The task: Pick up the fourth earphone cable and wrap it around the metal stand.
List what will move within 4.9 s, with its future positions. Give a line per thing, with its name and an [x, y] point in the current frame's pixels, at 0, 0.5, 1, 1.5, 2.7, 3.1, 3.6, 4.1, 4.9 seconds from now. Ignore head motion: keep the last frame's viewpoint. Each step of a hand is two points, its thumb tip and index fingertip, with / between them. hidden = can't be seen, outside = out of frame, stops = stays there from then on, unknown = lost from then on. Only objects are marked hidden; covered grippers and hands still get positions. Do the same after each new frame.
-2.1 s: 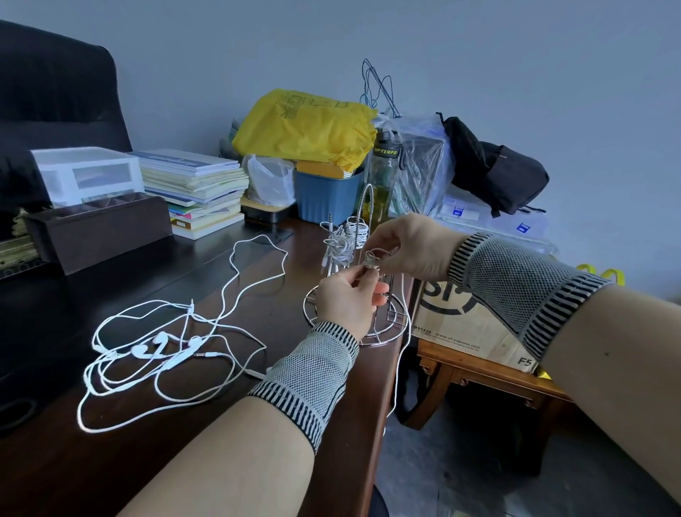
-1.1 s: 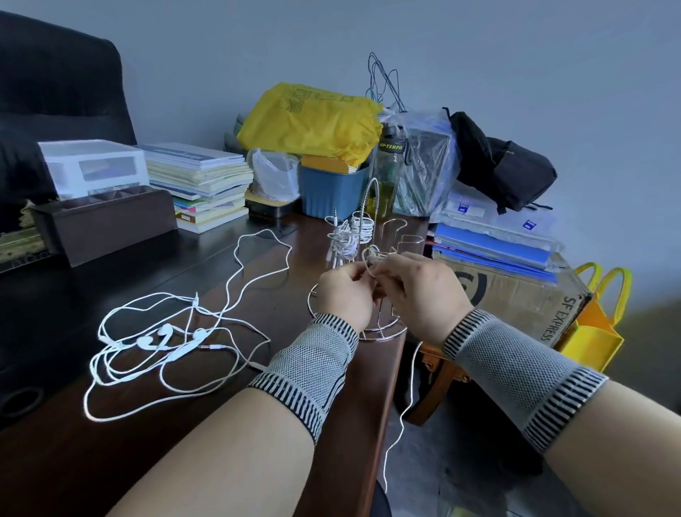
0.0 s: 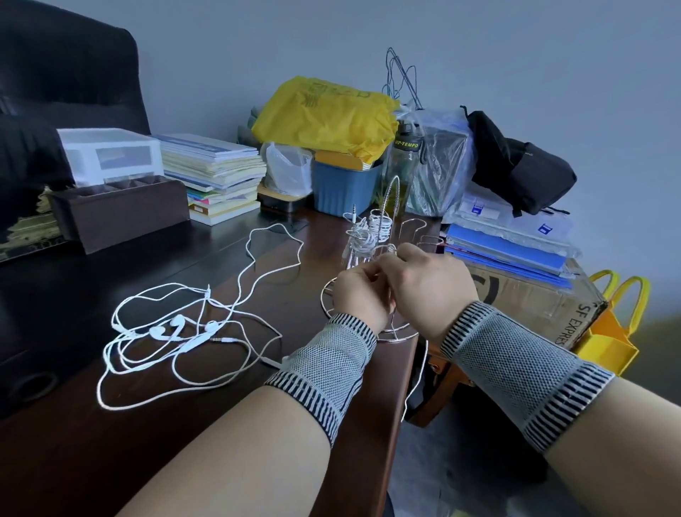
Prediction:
white earphone cable: [384, 252] [395, 261] [392, 255] [397, 259] [398, 259] [401, 256] [400, 259] [429, 319] [397, 263]
left hand: [370, 273]/[396, 286] [391, 269]/[397, 271] [381, 272]/[390, 275] [396, 266]/[402, 269] [396, 262]/[406, 273] [396, 260]/[405, 273] [396, 263]/[405, 273] [388, 280]/[408, 293] [387, 272]/[399, 279]
right hand: [393, 286]/[390, 275] [414, 213]/[411, 220] [390, 274]/[382, 278] [405, 267]/[417, 282] [397, 231]/[391, 237] [433, 224]/[452, 223] [400, 224]/[414, 223] [373, 245]/[384, 251] [432, 277]/[432, 291]

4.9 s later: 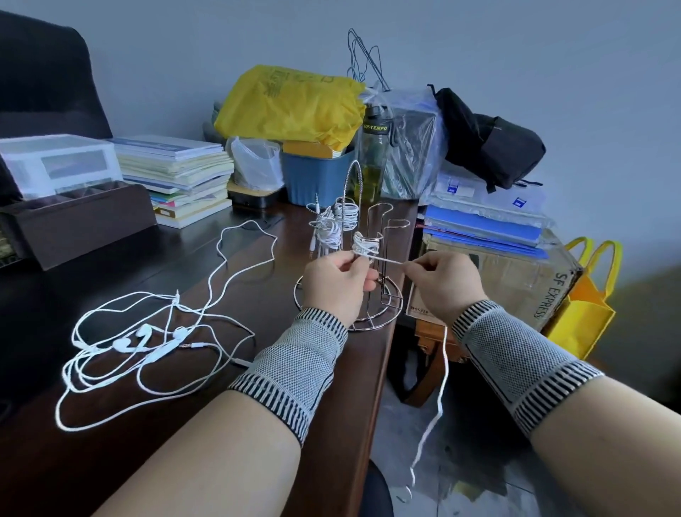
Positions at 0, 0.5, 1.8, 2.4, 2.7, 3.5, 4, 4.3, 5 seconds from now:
left hand: [359, 260]/[371, 265] [364, 255]/[373, 262] [364, 253]/[374, 264] [359, 251]/[369, 264] [350, 262]/[361, 291] [396, 291]/[389, 289] [374, 214]/[359, 245] [349, 219]/[333, 252] [362, 315]/[349, 335]
right hand: [405, 261]/[406, 274] [396, 220]/[399, 237] [400, 254]/[397, 256] [391, 263]/[390, 261] [394, 261]/[392, 264] [392, 266]/[388, 270] [396, 261]/[389, 267] [399, 258]/[393, 266] [383, 279]/[389, 275]

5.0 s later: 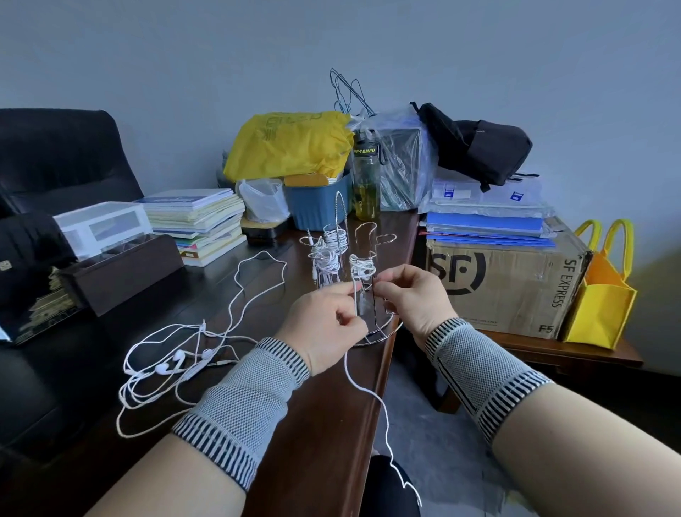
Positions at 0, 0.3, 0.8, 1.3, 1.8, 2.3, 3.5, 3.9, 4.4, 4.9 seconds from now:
white earphone cable: [362, 271] [355, 274] [352, 276] [357, 270] [356, 269] [353, 268] [336, 260] [336, 258] stops
left hand: [354, 321]/[341, 338] [359, 323]/[349, 340] [332, 290]/[331, 299] [337, 239]/[344, 270] [330, 271]/[346, 294] [330, 277]/[344, 283] [311, 272]/[315, 292] [318, 266]/[322, 286] [334, 265]/[328, 278] [311, 241]/[322, 247]
right hand: [373, 287]/[376, 283] [362, 292]/[358, 279] [356, 281]/[356, 282] [371, 260]/[366, 281] [374, 258]/[373, 278] [375, 259]/[366, 280] [340, 263]/[343, 258] [346, 262]/[348, 263] [330, 274]/[328, 265] [333, 259]/[332, 268]

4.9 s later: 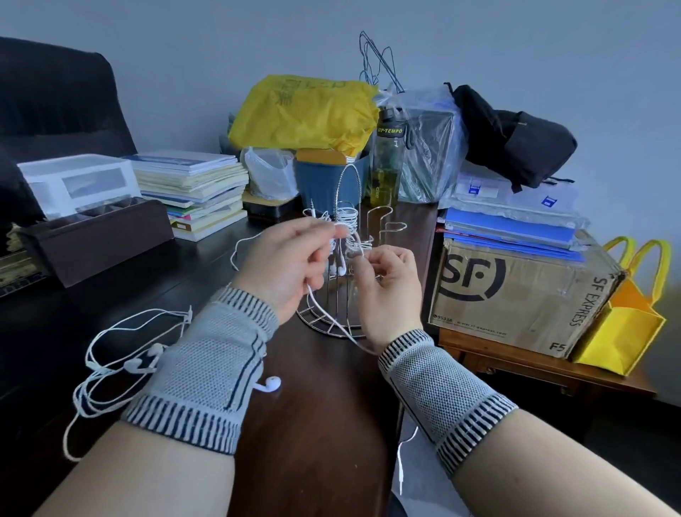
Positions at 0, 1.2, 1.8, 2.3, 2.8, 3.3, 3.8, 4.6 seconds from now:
left hand: [333, 228]/[346, 237] [327, 262]/[343, 284] [335, 268]/[337, 293] [336, 267]/[339, 293] [348, 265]/[340, 284] [330, 254]/[330, 256] [344, 227]/[346, 259] [339, 261]/[338, 282]
right hand: [354, 252]/[353, 264] [374, 250]/[368, 267] [358, 250]/[360, 253] [361, 254]/[358, 255] [353, 279]/[342, 260] [355, 261]/[360, 266] [371, 241]/[364, 263] [373, 259]/[370, 255]

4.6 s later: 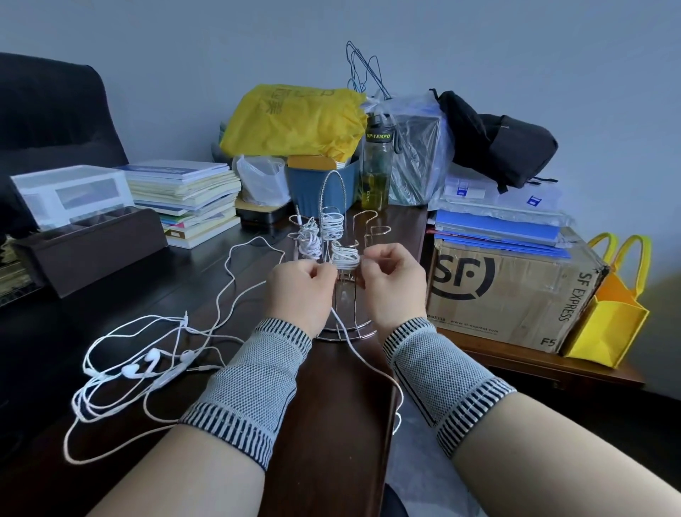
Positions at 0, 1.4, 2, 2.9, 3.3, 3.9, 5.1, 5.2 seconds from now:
white earphone cable: [345, 258] [340, 257] [335, 259] [331, 259] [329, 261] [334, 255] [333, 262] [334, 262]
left hand: [331, 263]/[330, 284] [303, 249]/[314, 261] [310, 234]/[311, 262] [297, 268]/[315, 271] [292, 265]/[304, 270] [334, 270]/[322, 287] [304, 265]/[322, 294] [304, 268]/[320, 299]
right hand: [364, 261]/[360, 256] [350, 258]/[354, 260] [358, 245]/[350, 261] [353, 256]/[344, 254] [334, 255]/[338, 253] [334, 279]/[326, 264] [349, 242]/[350, 265] [348, 245]/[353, 261]

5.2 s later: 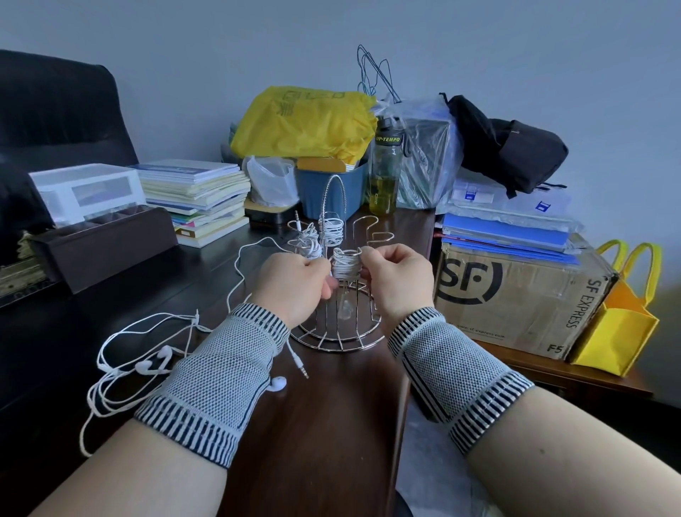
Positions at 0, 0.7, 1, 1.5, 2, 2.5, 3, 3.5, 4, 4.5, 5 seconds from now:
white earphone cable: [346, 263] [354, 261] [358, 261] [352, 263] [351, 264] [351, 267] [352, 266] [324, 273] [352, 264] stops
left hand: [317, 269]/[332, 300] [353, 297]/[334, 317] [336, 263]/[342, 278] [337, 269]/[346, 272] [349, 265]/[363, 292] [348, 267]/[356, 293] [350, 264]/[357, 295] [347, 281]/[354, 300] [351, 270]/[361, 300] [351, 266]/[363, 301] [349, 265]/[358, 293]
right hand: [360, 247]/[365, 263] [343, 276]/[342, 286] [360, 276]/[361, 283] [369, 267]/[368, 276] [374, 266]/[369, 274] [400, 275]/[401, 285] [348, 213]/[366, 225] [320, 253]/[333, 262] [373, 275]/[376, 279] [391, 269]/[397, 274] [389, 254]/[396, 262]

